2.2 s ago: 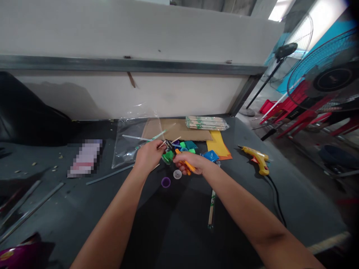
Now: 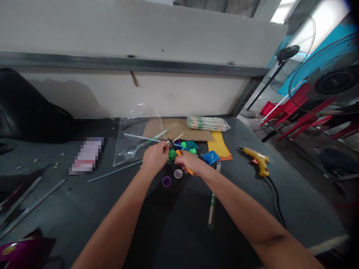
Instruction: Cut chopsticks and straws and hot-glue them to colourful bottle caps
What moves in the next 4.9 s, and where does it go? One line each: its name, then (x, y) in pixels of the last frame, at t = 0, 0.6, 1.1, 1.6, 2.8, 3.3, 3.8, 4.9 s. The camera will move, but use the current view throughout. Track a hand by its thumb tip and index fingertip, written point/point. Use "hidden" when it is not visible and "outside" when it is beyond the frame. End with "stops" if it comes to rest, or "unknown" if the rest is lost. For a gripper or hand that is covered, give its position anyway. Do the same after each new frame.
orange-handled cutting pliers: (178, 151) (177, 152) (177, 155) (177, 153) (176, 157) (180, 151) (176, 157) (175, 163)
left hand: (167, 145)/(167, 150) (167, 146)/(168, 152) (165, 147)/(165, 152) (165, 146)/(165, 152) (163, 148)/(163, 154) (168, 142)/(168, 148) (164, 148)/(163, 154) (158, 142)/(160, 138)

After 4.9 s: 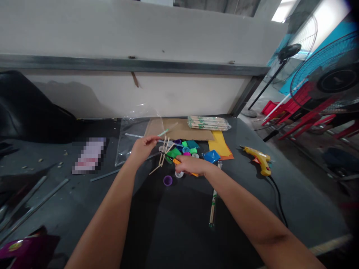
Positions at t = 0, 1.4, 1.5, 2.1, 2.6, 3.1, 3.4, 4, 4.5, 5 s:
orange-handled cutting pliers: (176, 161) (186, 159) (186, 158) (182, 154) (183, 158) (189, 153) (189, 153) (189, 153) (189, 153) (185, 159)
short wooden chopstick pieces: (164, 146) (154, 149) (153, 148) (157, 154) (162, 153) (165, 151) (166, 153) (166, 154) (172, 154) (164, 150)
left hand: (159, 142)/(161, 138) (158, 168)/(157, 169) (159, 168)/(157, 169) (161, 150)/(159, 155) (164, 149)/(164, 150) (169, 149)/(168, 149) (169, 150)/(168, 149) (169, 149)/(165, 147) (170, 160)/(174, 162) (168, 152)/(168, 155)
right hand: (176, 172)/(178, 167) (183, 165)/(187, 158) (183, 165)/(187, 158) (177, 158)/(181, 151) (179, 159)/(185, 143) (169, 155)/(170, 157) (169, 156)/(169, 159) (169, 158)/(169, 162) (176, 158)/(177, 161) (184, 167)/(185, 144)

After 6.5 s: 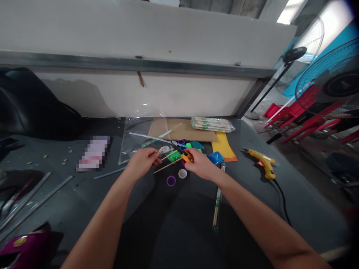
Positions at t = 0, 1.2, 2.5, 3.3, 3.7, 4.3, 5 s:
orange-handled cutting pliers: (186, 155) (182, 162) (182, 161) (181, 163) (183, 162) (184, 161) (186, 159)
short wooden chopstick pieces: (161, 152) (164, 151) (164, 147) (164, 149) (164, 147) (163, 145) (153, 154)
left hand: (161, 156)/(161, 159) (164, 153)/(164, 160) (164, 150)/(164, 153) (163, 150)/(162, 157) (163, 150)/(164, 153) (163, 148)/(163, 151) (147, 157)/(149, 160)
right hand: (185, 163)/(183, 151) (182, 168)/(179, 164) (182, 168)/(183, 169) (181, 170)/(182, 162) (183, 169)/(183, 167) (183, 170)/(178, 165) unknown

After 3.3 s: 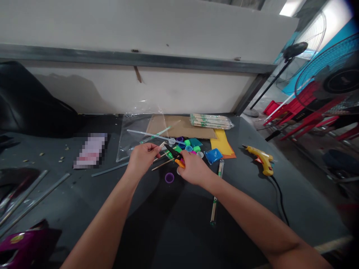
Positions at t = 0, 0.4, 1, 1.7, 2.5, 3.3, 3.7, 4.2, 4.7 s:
orange-handled cutting pliers: (178, 159) (180, 158) (181, 156) (183, 154) (185, 153) (189, 148) (192, 148) (195, 146) (187, 150)
short wooden chopstick pieces: (162, 146) (162, 144) (161, 142) (151, 152) (152, 146) hidden hidden hidden (151, 147)
wooden chopstick: (163, 155) (163, 155) (163, 155) (163, 155) (163, 155) (164, 146) (170, 145) (175, 146) (155, 139)
clear plastic bag: (141, 130) (141, 130) (141, 130) (141, 130) (138, 124) stops
left hand: (161, 147)/(160, 154) (161, 147)/(161, 150) (161, 145)/(161, 148) (144, 154)/(147, 158) (151, 148)/(150, 149) (167, 148)/(165, 148) (174, 147)/(166, 147) (169, 145)/(165, 147) (151, 144)/(154, 146)

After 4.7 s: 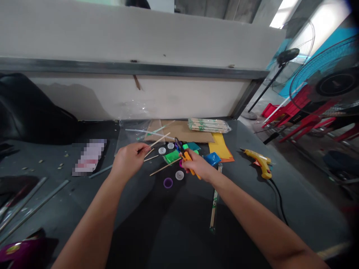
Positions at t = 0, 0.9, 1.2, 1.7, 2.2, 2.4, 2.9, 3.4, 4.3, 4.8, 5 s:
orange-handled cutting pliers: (185, 155) (180, 161) stops
wooden chopstick: (153, 145) (161, 148) (160, 149) (161, 148) stops
left hand: (149, 149)/(152, 151) (156, 152)/(158, 156) (156, 153)/(157, 158) stops
right hand: (182, 165)/(180, 157) (179, 172)/(175, 166) (179, 172)/(175, 166) (179, 173)/(174, 166) (179, 173)/(174, 168) (179, 173)/(174, 167) (179, 174)/(173, 168) (178, 173)/(177, 167) (179, 175)/(174, 167) stops

